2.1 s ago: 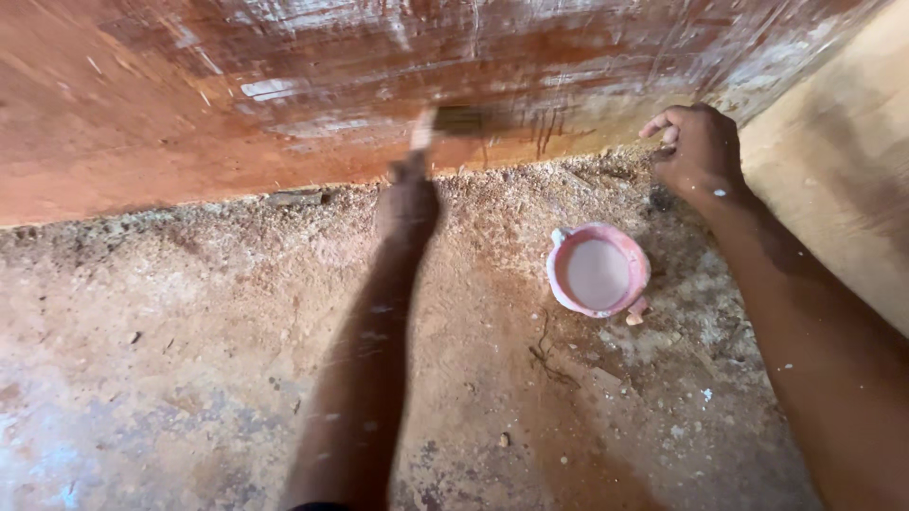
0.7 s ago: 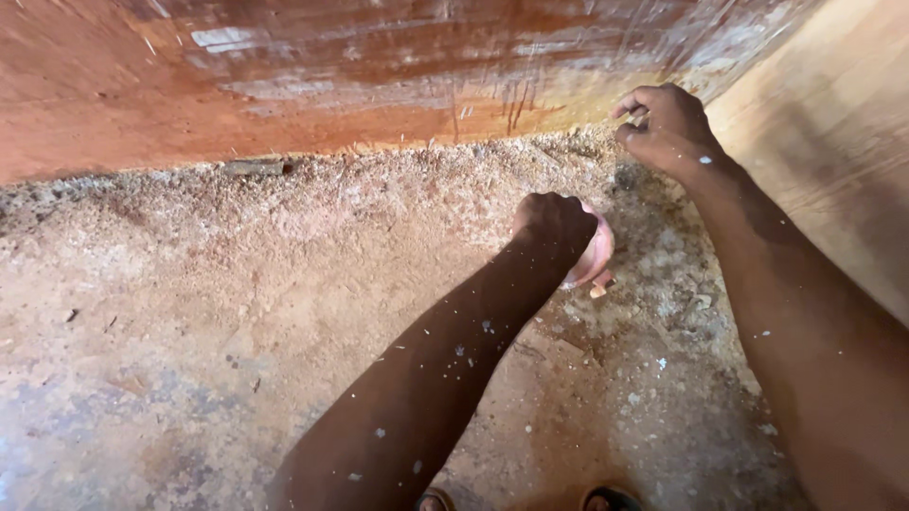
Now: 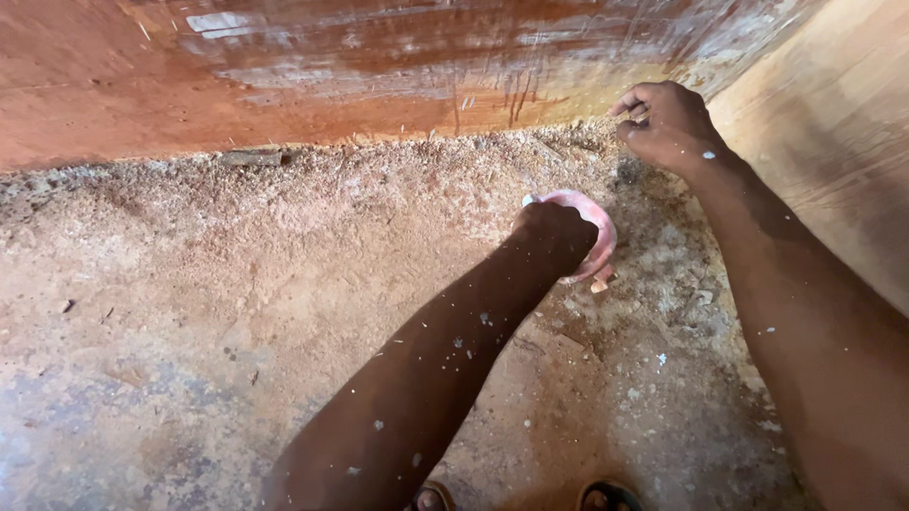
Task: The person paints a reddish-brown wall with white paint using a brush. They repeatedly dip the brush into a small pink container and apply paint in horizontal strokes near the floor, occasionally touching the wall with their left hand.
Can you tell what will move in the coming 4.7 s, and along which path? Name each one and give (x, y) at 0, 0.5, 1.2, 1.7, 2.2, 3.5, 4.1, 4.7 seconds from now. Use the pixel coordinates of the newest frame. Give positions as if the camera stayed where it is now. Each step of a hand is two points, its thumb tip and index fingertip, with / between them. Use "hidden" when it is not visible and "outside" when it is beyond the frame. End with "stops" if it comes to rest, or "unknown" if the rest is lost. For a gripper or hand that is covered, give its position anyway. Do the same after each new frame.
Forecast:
wooden-handled paintbrush: hidden hidden (534, 206) (493, 227) (477, 100) (430, 95) (282, 129) (574, 102)
left hand: (577, 254)/(576, 246) (576, 238)/(575, 233) (503, 190)/(499, 194) (439, 227)/(435, 228) (436, 131)/(422, 132) (471, 151)/(458, 137) (326, 171)/(304, 163) (545, 160)/(543, 137)
right hand: (621, 133)/(618, 118) (621, 128)/(619, 112) (633, 116)/(630, 97) (641, 116)/(639, 97) (619, 124)/(620, 103) (601, 137)/(597, 118) (583, 120)/(585, 100) (601, 108)/(612, 91)

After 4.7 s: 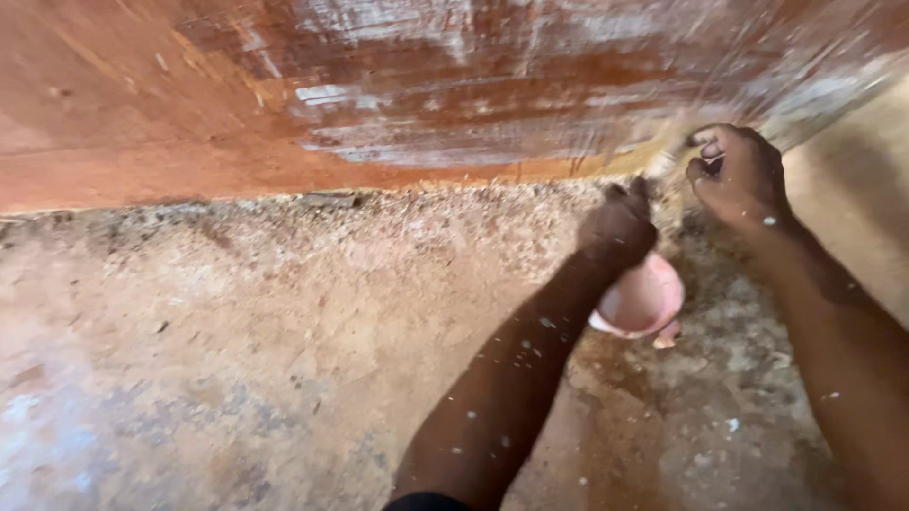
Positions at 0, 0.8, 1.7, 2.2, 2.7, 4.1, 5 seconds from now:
wooden-handled paintbrush: (663, 160) (311, 144) (258, 175) (596, 161) (626, 281) (619, 268) (589, 86)
left hand: (630, 215)/(628, 192) (372, 199)/(352, 186) (318, 212)/(315, 202) (563, 198)/(567, 188) (593, 278)/(598, 267) (570, 263)/(577, 253) (554, 130)/(560, 127)
right hand: (694, 167)/(706, 151) (697, 145)/(700, 128) (706, 156)/(713, 142) (732, 143)/(738, 131) (739, 137)/(747, 122) (717, 156)/(723, 137) (710, 179)/(712, 156)

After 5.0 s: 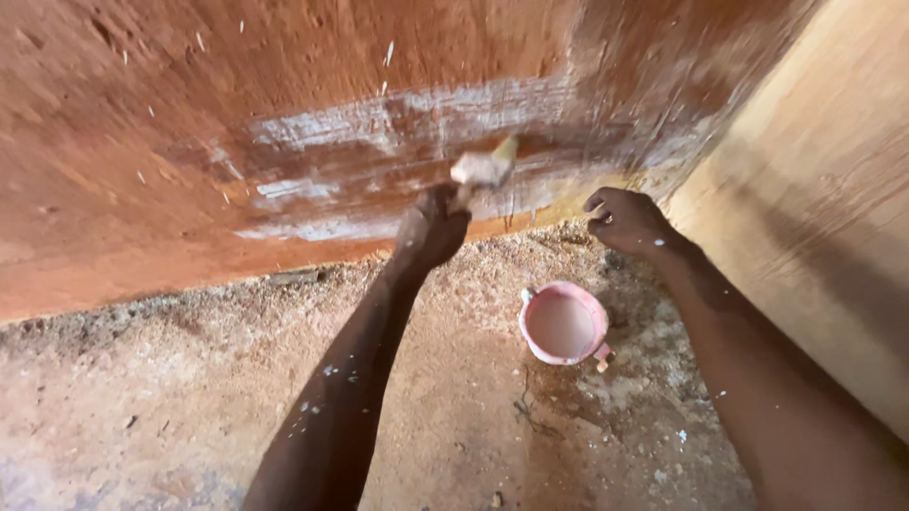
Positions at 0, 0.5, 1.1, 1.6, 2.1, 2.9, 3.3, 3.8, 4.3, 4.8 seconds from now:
wooden-handled paintbrush: (480, 169) (484, 14) (524, 127) (538, 31) (510, 164) (484, 221) (386, 18) (462, 200) (412, 22) (462, 230)
left hand: (460, 205)/(465, 201) (481, 54)/(459, 6) (506, 172)/(509, 169) (529, 90)/(522, 70) (500, 200)/(498, 194) (471, 234)/(472, 229) (400, 45)/(389, 24) (446, 225)/(451, 232) (415, 24)/(421, 7) (449, 237)/(449, 244)
right hand: (593, 227)/(592, 209) (584, 230)/(587, 210) (572, 237)/(573, 218) (568, 242)/(569, 224) (577, 236)/(581, 212) (580, 239)/(581, 217) stops

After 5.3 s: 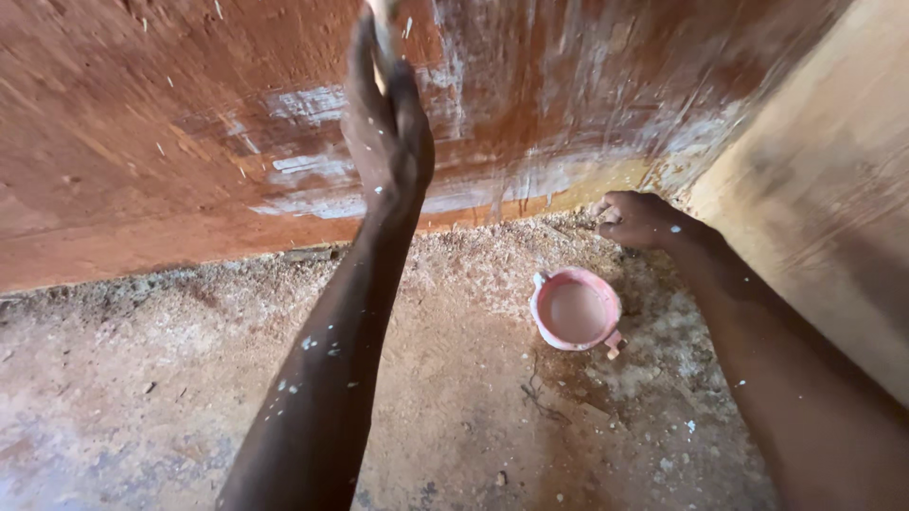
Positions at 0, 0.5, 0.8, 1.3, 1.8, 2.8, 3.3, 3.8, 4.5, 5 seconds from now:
wooden-handled paintbrush: (382, 14) (441, 167) (356, 33) (433, 216) (273, 34) (434, 63) (567, 290) (563, 296) (557, 303) (536, 309)
left hand: (392, 70)/(364, 26) (427, 199)/(431, 202) (376, 78)/(349, 35) (426, 218)/(414, 220) (296, 66)/(256, 26) (424, 119)/(410, 90) (540, 287)/(547, 277) (565, 303)/(569, 291) (548, 295)/(533, 299) (521, 311)/(483, 328)

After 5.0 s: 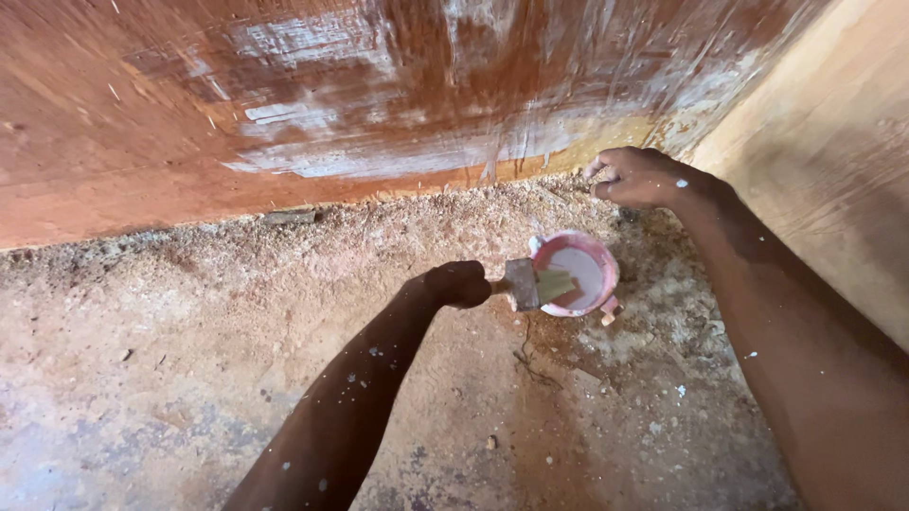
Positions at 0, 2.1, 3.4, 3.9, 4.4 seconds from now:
wooden-handled paintbrush: (524, 284) hidden outside (733, 23) outside
left hand: (509, 285)/(468, 303) (474, 228)/(473, 218) (469, 231)/(470, 227) (467, 245)/(468, 239) (468, 239)/(472, 235)

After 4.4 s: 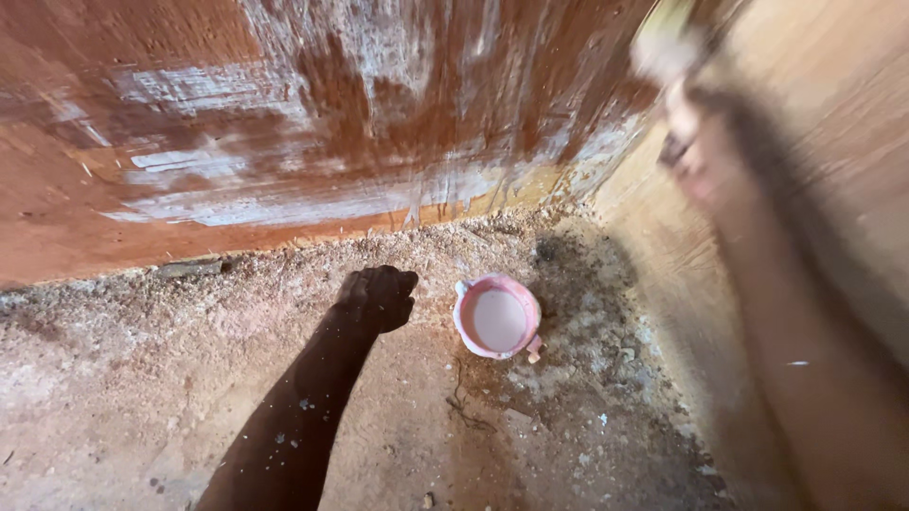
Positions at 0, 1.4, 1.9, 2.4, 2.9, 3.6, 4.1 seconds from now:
wooden-handled paintbrush: (666, 57) (605, 69) (603, 56) (505, 57) (484, 134) outside (507, 191)
left hand: (402, 286)/(405, 282) (408, 302)/(407, 292) (413, 300)/(410, 290) (418, 305)/(414, 296) stops
right hand: (698, 97)/(685, 104) (633, 90)/(622, 89) (605, 115)/(609, 112) (536, 103)/(532, 84) (497, 166)/(500, 149) outside (513, 198)/(509, 186)

